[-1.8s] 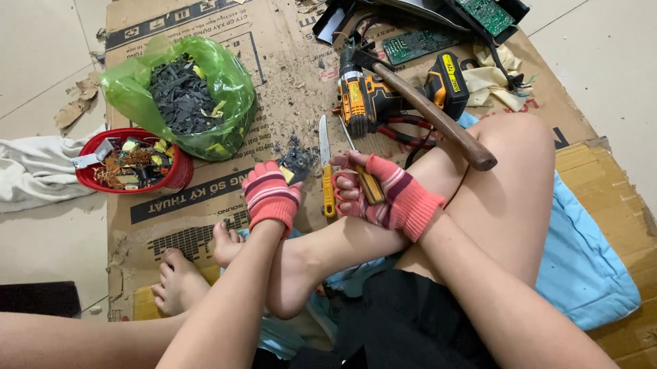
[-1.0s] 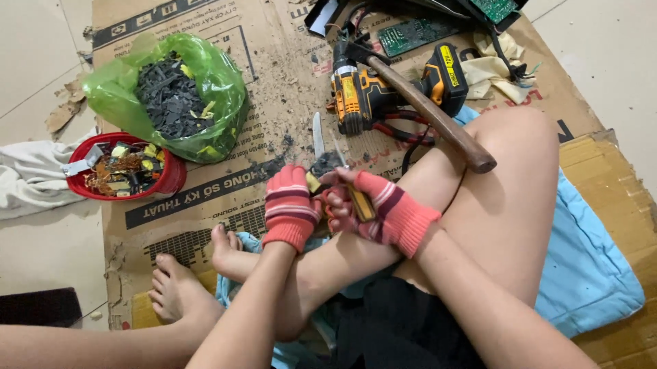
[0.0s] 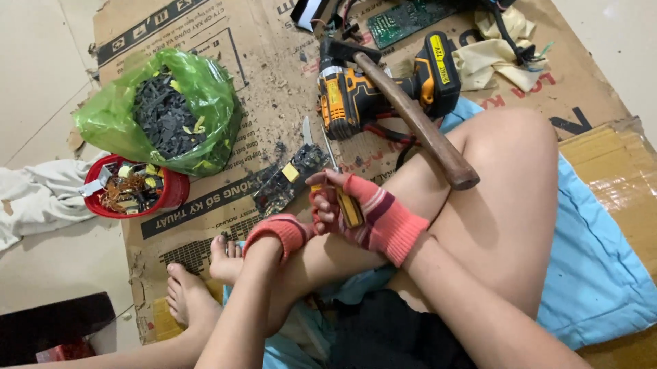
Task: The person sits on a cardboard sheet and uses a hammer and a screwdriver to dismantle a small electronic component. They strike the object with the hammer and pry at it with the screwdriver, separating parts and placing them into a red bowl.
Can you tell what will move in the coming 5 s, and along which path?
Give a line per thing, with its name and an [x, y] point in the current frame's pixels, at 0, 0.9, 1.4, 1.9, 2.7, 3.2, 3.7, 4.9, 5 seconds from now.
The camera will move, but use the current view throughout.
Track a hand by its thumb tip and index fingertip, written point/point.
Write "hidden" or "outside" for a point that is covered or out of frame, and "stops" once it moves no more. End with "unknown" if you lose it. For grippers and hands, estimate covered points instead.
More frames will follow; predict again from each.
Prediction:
screwdriver with amber handle: [341, 189] [337, 194] [332, 192] [331, 197] [326, 204] [329, 205] [336, 205] [331, 165] [330, 167]
small black circuit board with yellow transformer: [288, 177] [288, 177] [288, 177] [288, 177] [288, 177] [288, 177] [287, 166] [313, 174] [313, 175]
left hand: [290, 192]/[272, 194] [300, 212]/[278, 219] [313, 218]/[315, 222] [315, 228]/[319, 229] [321, 240]/[328, 238] [310, 206]/[317, 220] [311, 178]/[292, 160] [317, 192]/[310, 180] [318, 190]/[311, 178]
right hand: [327, 166]/[309, 177] [327, 169]/[311, 179] [321, 168]/[305, 178] [317, 175]/[302, 185] [313, 184]/[297, 195] [315, 189]/[305, 199] [315, 178]/[316, 183] [329, 167]/[336, 161] [331, 172]/[335, 164]

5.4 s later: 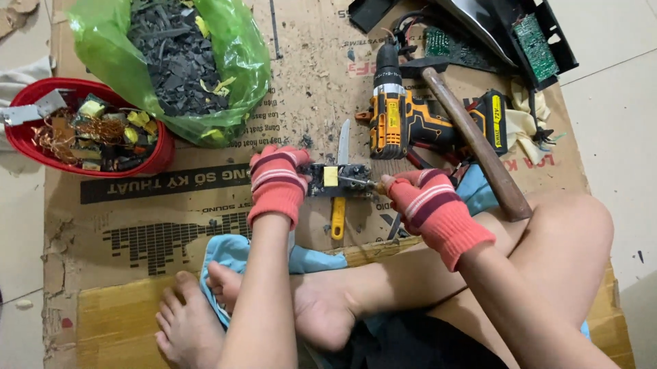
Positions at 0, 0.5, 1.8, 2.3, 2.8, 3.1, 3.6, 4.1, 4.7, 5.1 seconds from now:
screwdriver with amber handle: [381, 187] [381, 155] [364, 173] [361, 162] [359, 160] [340, 157] [354, 157] [357, 159] [348, 155] [342, 152]
small black circuit board with yellow transformer: [331, 179] [330, 173] [316, 173] [314, 170] [314, 170] [315, 169] [318, 176] stops
left hand: [322, 181]/[310, 159] [331, 190]/[316, 159] [329, 183]/[313, 162] [322, 182]/[313, 162] [325, 182]/[312, 162] [324, 180]/[312, 159] [326, 184]/[315, 165] [326, 186]/[315, 167] [321, 179]/[312, 168] [324, 187]/[312, 166]
right hand: [388, 181]/[383, 190] [392, 152]/[386, 165] [369, 181]/[362, 166] [367, 170]/[356, 161] [363, 169]/[353, 160] [352, 169]/[344, 160] [365, 169]/[351, 163] [364, 168]/[355, 163] [338, 171]/[332, 172] [347, 158]/[339, 148]

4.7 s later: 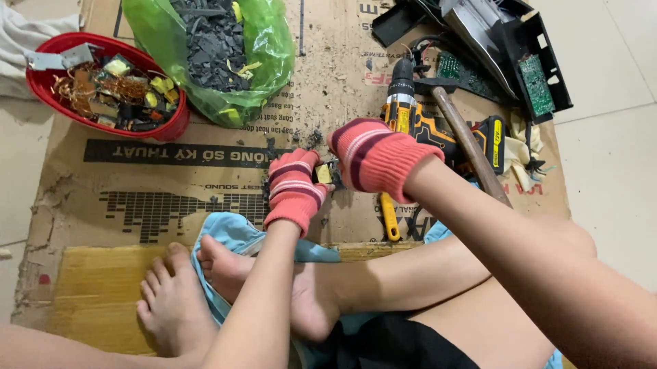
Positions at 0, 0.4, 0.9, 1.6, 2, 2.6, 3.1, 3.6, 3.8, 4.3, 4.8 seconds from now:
screwdriver with amber handle: [360, 155] [355, 151] [365, 176] [363, 183] [363, 187] [369, 185] [365, 177] [365, 175] [362, 169] [346, 153] [341, 154]
right hand: [352, 167]/[344, 169] [361, 156]/[352, 148] [373, 200]/[369, 174] [371, 199]/[368, 187] [376, 202]/[368, 187] [379, 196]/[372, 184] [375, 189]/[369, 182] [377, 186]/[368, 176] [373, 178]/[366, 172] [360, 156]/[347, 157] [364, 162]/[348, 165]

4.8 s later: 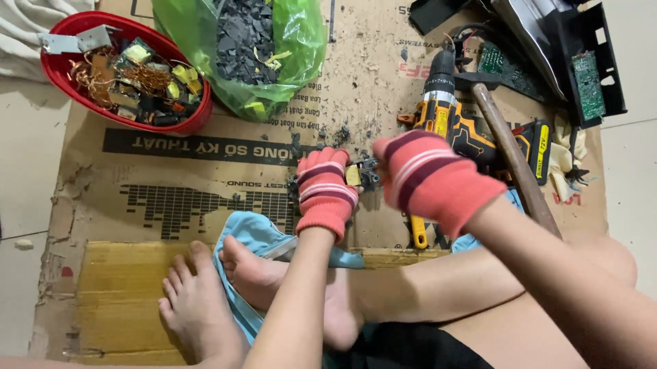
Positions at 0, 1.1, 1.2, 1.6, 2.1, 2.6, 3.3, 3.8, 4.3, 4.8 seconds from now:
screwdriver with amber handle: [376, 161] [399, 134] [400, 136] [408, 136] [402, 181] [399, 212] [421, 216] [412, 223] [395, 214] [389, 208]
small black circuit board with yellow transformer: [352, 176] [360, 167] [359, 169] [359, 168] [364, 189] [359, 214] [361, 212] stops
left hand: [351, 189]/[347, 164] [356, 180]/[353, 153] [357, 181]/[353, 153] [362, 181]/[353, 153] [338, 157]/[324, 158] [334, 166]/[309, 147] [334, 158]/[310, 144] stops
right hand: [401, 174]/[382, 173] [415, 140]/[377, 132] [407, 141]/[383, 139] [397, 145]/[387, 137] [421, 184]/[427, 198] [400, 227]/[410, 218] [427, 227]/[424, 215] [419, 229]/[418, 226] [400, 221]/[409, 223] [396, 219]/[399, 217]

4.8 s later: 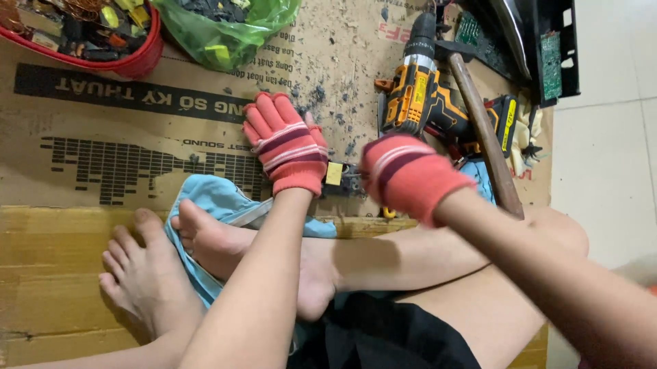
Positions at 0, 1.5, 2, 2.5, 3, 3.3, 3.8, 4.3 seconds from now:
screwdriver with amber handle: [362, 175] [386, 177] [381, 181] [390, 185] [382, 179] [383, 184] [378, 183] [397, 198]
small black circuit board with yellow transformer: [335, 177] [330, 178] [324, 178] [326, 179] [323, 177] [325, 175] [321, 173] [333, 170]
left hand: [309, 118]/[280, 97] [305, 115]/[276, 98] [299, 116]/[278, 98] [304, 118]/[284, 104] [309, 116]/[287, 92] [311, 114]/[289, 90] [312, 108]/[291, 86] [318, 101]/[303, 87]
right hand: [369, 188]/[372, 185] [387, 185]/[382, 170] [391, 191]/[378, 174] [391, 195]/[383, 189] [388, 192]/[382, 184] [387, 193]/[380, 185] [380, 198]/[377, 185] [388, 209]/[391, 197]

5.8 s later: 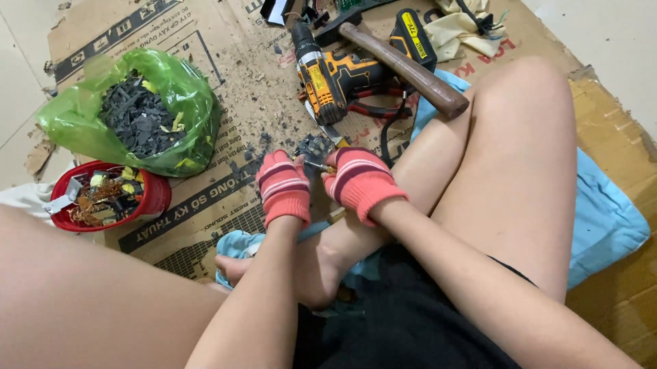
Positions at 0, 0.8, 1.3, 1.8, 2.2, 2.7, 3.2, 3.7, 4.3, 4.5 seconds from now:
screwdriver with amber handle: [328, 169] [326, 169] [325, 170] [323, 172] [322, 173] [320, 176] [311, 164] [301, 174] [302, 160] [306, 161]
small black circuit board with yellow transformer: [306, 159] [306, 152] [306, 149] [305, 145] [304, 152] [301, 151] [280, 149] [283, 145] [295, 160] [301, 159]
left hand: [301, 157]/[284, 156] [298, 149]/[280, 148] [299, 148]/[281, 147] [305, 151]/[280, 150] [303, 156]/[280, 151] [300, 156]/[278, 151] [305, 172]/[267, 158] [304, 167]/[273, 155] [301, 180]/[292, 169] [300, 183]/[296, 172]
right hand: [329, 176]/[327, 166] [324, 175]/[319, 163] [314, 189]/[312, 180] [300, 189]/[303, 186] [327, 172]/[326, 171] [328, 183]/[324, 176] [316, 166]/[309, 161] [303, 181]/[294, 174] [304, 168]/[308, 159] [305, 170]/[310, 158]

